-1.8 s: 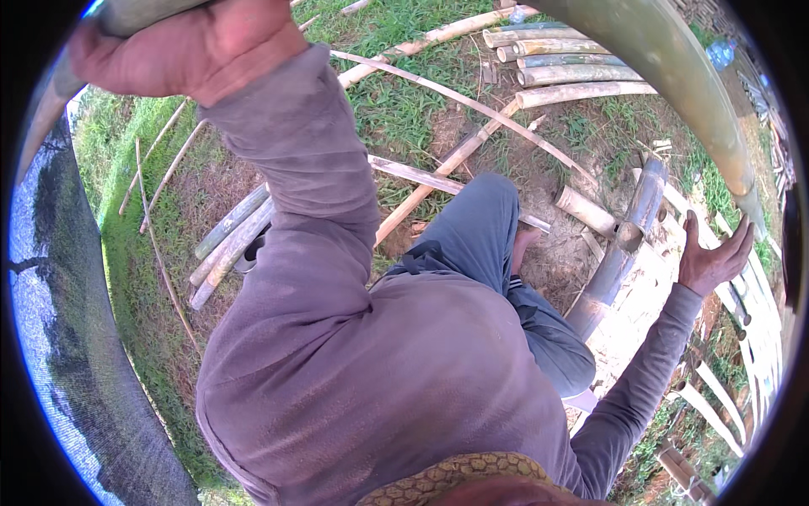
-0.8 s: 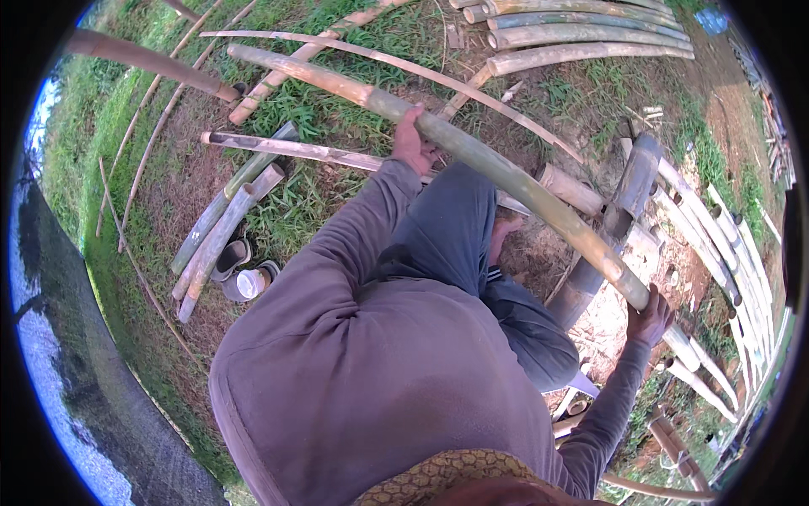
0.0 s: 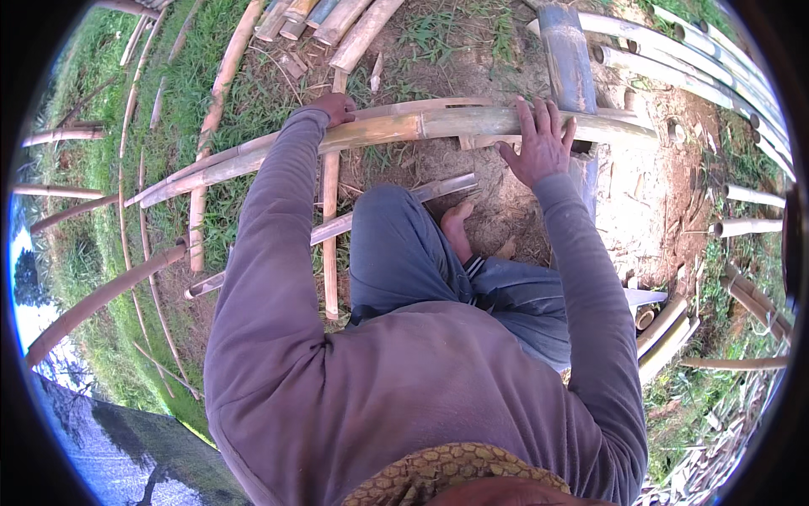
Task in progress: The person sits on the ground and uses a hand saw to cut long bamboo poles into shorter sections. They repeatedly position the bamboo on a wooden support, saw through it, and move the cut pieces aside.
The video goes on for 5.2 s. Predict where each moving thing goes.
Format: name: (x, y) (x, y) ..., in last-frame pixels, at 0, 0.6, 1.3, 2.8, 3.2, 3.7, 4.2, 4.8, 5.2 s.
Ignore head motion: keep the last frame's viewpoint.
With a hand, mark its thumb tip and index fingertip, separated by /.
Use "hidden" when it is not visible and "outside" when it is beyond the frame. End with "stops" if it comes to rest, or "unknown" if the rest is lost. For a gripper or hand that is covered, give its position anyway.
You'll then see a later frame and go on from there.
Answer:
green-yellow bamboo pole: (386, 128) (374, 106) (374, 106) (374, 106) (374, 106) (374, 106) (438, 119) (450, 118) (435, 123)
thin bamboo measuring strip: (386, 109) (279, 151) (311, 160) (341, 170) (379, 163) (416, 132) (435, 128) (443, 127) (431, 133)
hand saw with orange handle: (642, 299) (642, 299) (642, 299) (642, 299) (642, 299) (642, 299) (642, 299) (606, 311) (655, 318)
left hand: (354, 115)/(355, 105) (418, 131)/(415, 104) (505, 184)/(499, 162) (554, 201)/(547, 181) (551, 181)/(543, 153) (537, 138)/(535, 116) (532, 134)/(534, 113) (538, 132)/(541, 114) (525, 129)/(524, 108)
right hand: (506, 141)/(524, 99) (496, 120)/(488, 86) (561, 181)/(565, 150) (602, 199)/(606, 171) (598, 178)/(605, 150) (583, 136)/(588, 113) (619, 183)/(636, 169) (578, 292)/(596, 294) (638, 366)/(648, 353)

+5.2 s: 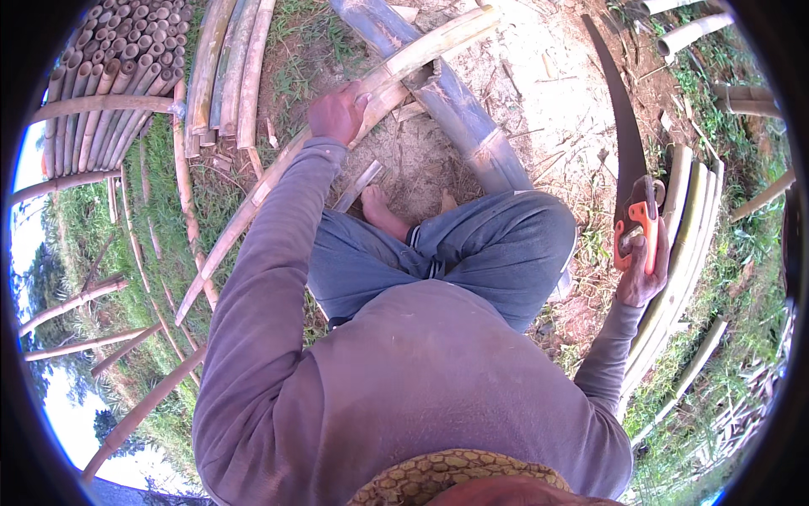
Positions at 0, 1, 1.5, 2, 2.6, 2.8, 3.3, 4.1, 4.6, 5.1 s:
green-yellow bamboo pole: (297, 149) (292, 152) (286, 152) (294, 152) (289, 157) (274, 172) stops
thin bamboo measuring strip: (297, 158) (286, 168) (283, 167) (316, 169) stops
hand saw with orange handle: (632, 171) (561, 174) (559, 167) (619, 160) (470, 75) (460, 80) (355, 119) (376, 129) (343, 108) (315, 109)
left hand: (368, 100)/(358, 85) (366, 96)/(357, 84) (366, 95)/(354, 83) (379, 106)/(360, 79) (363, 113)/(350, 89) (332, 136)/(320, 113) (379, 80)/(363, 72) (390, 74)/(373, 81) (390, 73)/(374, 82) (387, 80)/(369, 75)
right hand: (645, 237)/(656, 216) (589, 219)/(602, 196) (588, 216)/(601, 193) (628, 224)/(642, 206) (534, 129)/(546, 109) (532, 141)/(544, 117) (450, 164)/(462, 135) (446, 181)/(460, 149) (434, 144)/(445, 116) (422, 136)/(432, 109)

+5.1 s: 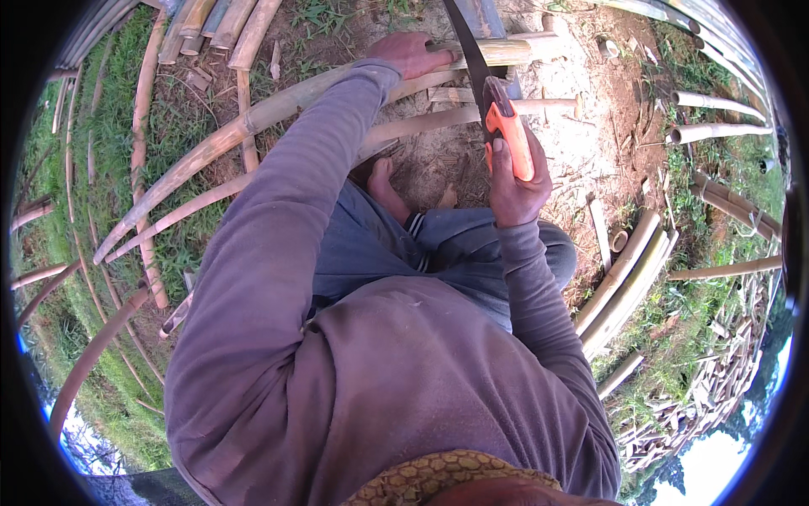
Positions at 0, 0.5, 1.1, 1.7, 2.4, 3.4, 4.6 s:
green-yellow bamboo pole: (278, 108) (253, 130) (271, 123) (271, 119) (268, 120) (273, 115) (276, 110)
hand saw with orange handle: (485, 82) (478, 81) (493, 142) (502, 172) (486, 109) (471, 60) (473, 54)
left hand: (452, 58)/(423, 41) (339, 103)/(328, 77) (367, 93)/(360, 70) (367, 95)/(360, 76) (374, 97)/(367, 76) (397, 83)/(394, 60) (398, 82)/(393, 56)
right hand: (497, 142)/(514, 120) (492, 137)/(510, 115) (513, 217)/(531, 192) (519, 241)/(537, 213) (506, 169)/(518, 147) (492, 109)/(504, 97) (488, 92)/(496, 93)

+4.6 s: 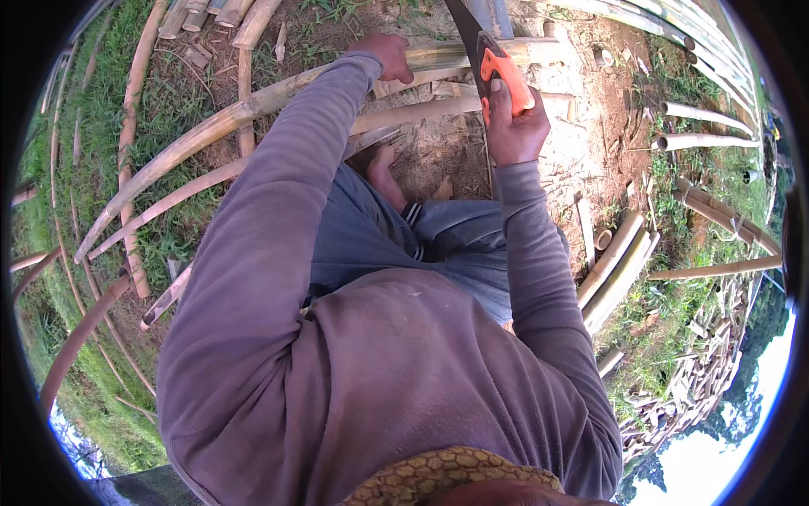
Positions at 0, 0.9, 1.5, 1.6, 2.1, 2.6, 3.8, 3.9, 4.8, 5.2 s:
hand saw with orange handle: (482, 51) (503, 156) (499, 134) (509, 173) (503, 146) (495, 111) (488, 77) (491, 93) (503, 151) (482, 79)
left hand: (401, 74)/(397, 49) (401, 84)/(395, 76) (408, 75)/(405, 51) (408, 75)/(407, 48) (405, 77)/(402, 52) (408, 74)/(404, 61) (409, 72)/(409, 48) (407, 70)/(407, 48) (410, 66)/(414, 41) (401, 71)/(406, 39)
right hand: (494, 87)/(500, 89) (519, 236)/(525, 224) (516, 204)/(522, 196) (527, 241)/(532, 231) (518, 225)/(524, 218) (508, 176)/(513, 169) (498, 123)/(505, 124) (502, 145)/(509, 143) (510, 218)/(518, 209) (484, 131)/(496, 125)

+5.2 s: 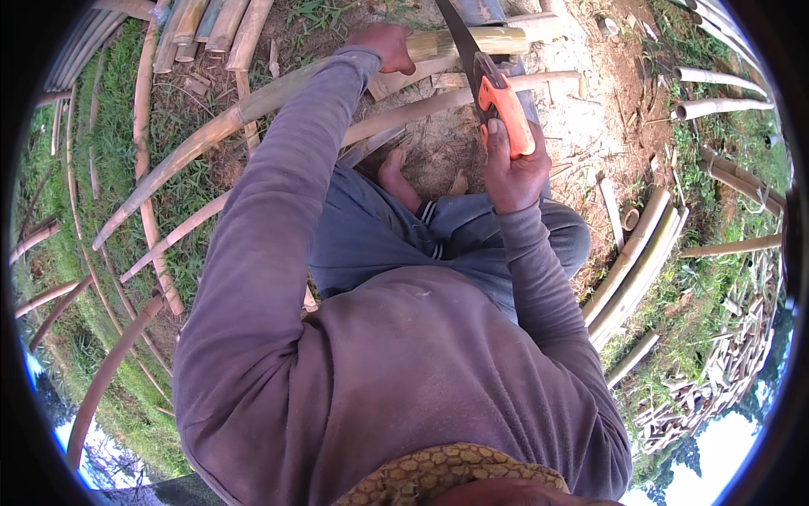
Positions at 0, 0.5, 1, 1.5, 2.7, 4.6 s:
green-yellow bamboo pole: (268, 99) (244, 83) (228, 78) (243, 100) (215, 124) (416, 57)
hand saw with orange handle: (478, 70) (496, 96) (494, 87) (610, 169) (592, 182) (592, 182)
short bamboo offcut: hidden outside outside (501, 32) hidden hidden
left hand: (400, 68)/(402, 34) (394, 41)/(390, 14) (379, 27)/outside (388, 70)/(380, 21) (396, 92)/(398, 38) (417, 51)/(423, 67)
right hand: (487, 125)/(501, 116) (507, 170)/(526, 156) (502, 184)/(526, 168) (592, 190)/(618, 188) (706, 385)/(714, 375) (568, 325)/(592, 310)

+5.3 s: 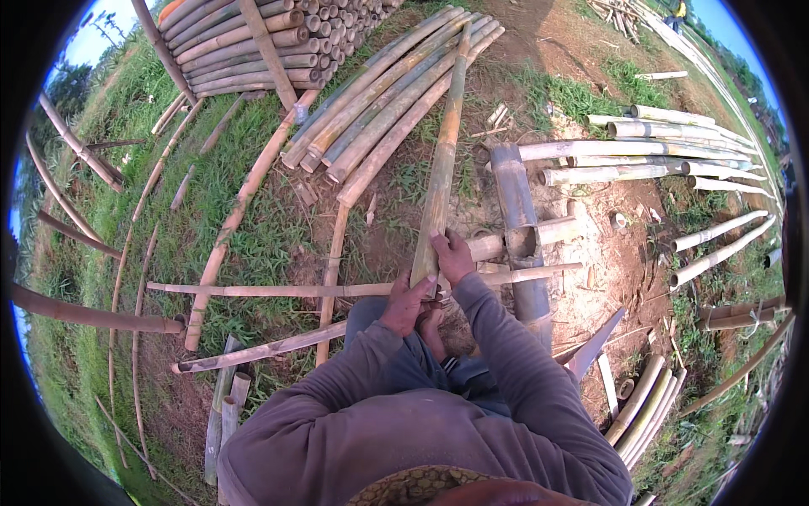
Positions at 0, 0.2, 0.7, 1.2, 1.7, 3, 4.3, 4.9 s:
green-yellow bamboo pole: (445, 149) (382, 113) (412, 93) stops
thin bamboo measuring strip: (354, 290) (354, 290) (426, 283) (393, 201) (397, 194) stops
long pale bamboo pole: (724, 252) (724, 252) (724, 252) (724, 252) (724, 252) (669, 272) (676, 254) (616, 268)
left hand: (428, 275)/(423, 267) (339, 201)/(317, 192) (453, 284)/(456, 257) (410, 215)/(410, 182) (526, 296)/(534, 265) (528, 306)/(533, 281) (426, 298)/(418, 273) (361, 284)/(377, 253)
right hand: (429, 240)/(436, 236) (439, 291)/(450, 273) (540, 347)/(551, 337) (544, 351)/(557, 343) (653, 289)/(647, 304) (643, 293)/(635, 293) (606, 254)/(596, 261) (520, 277)/(498, 281)

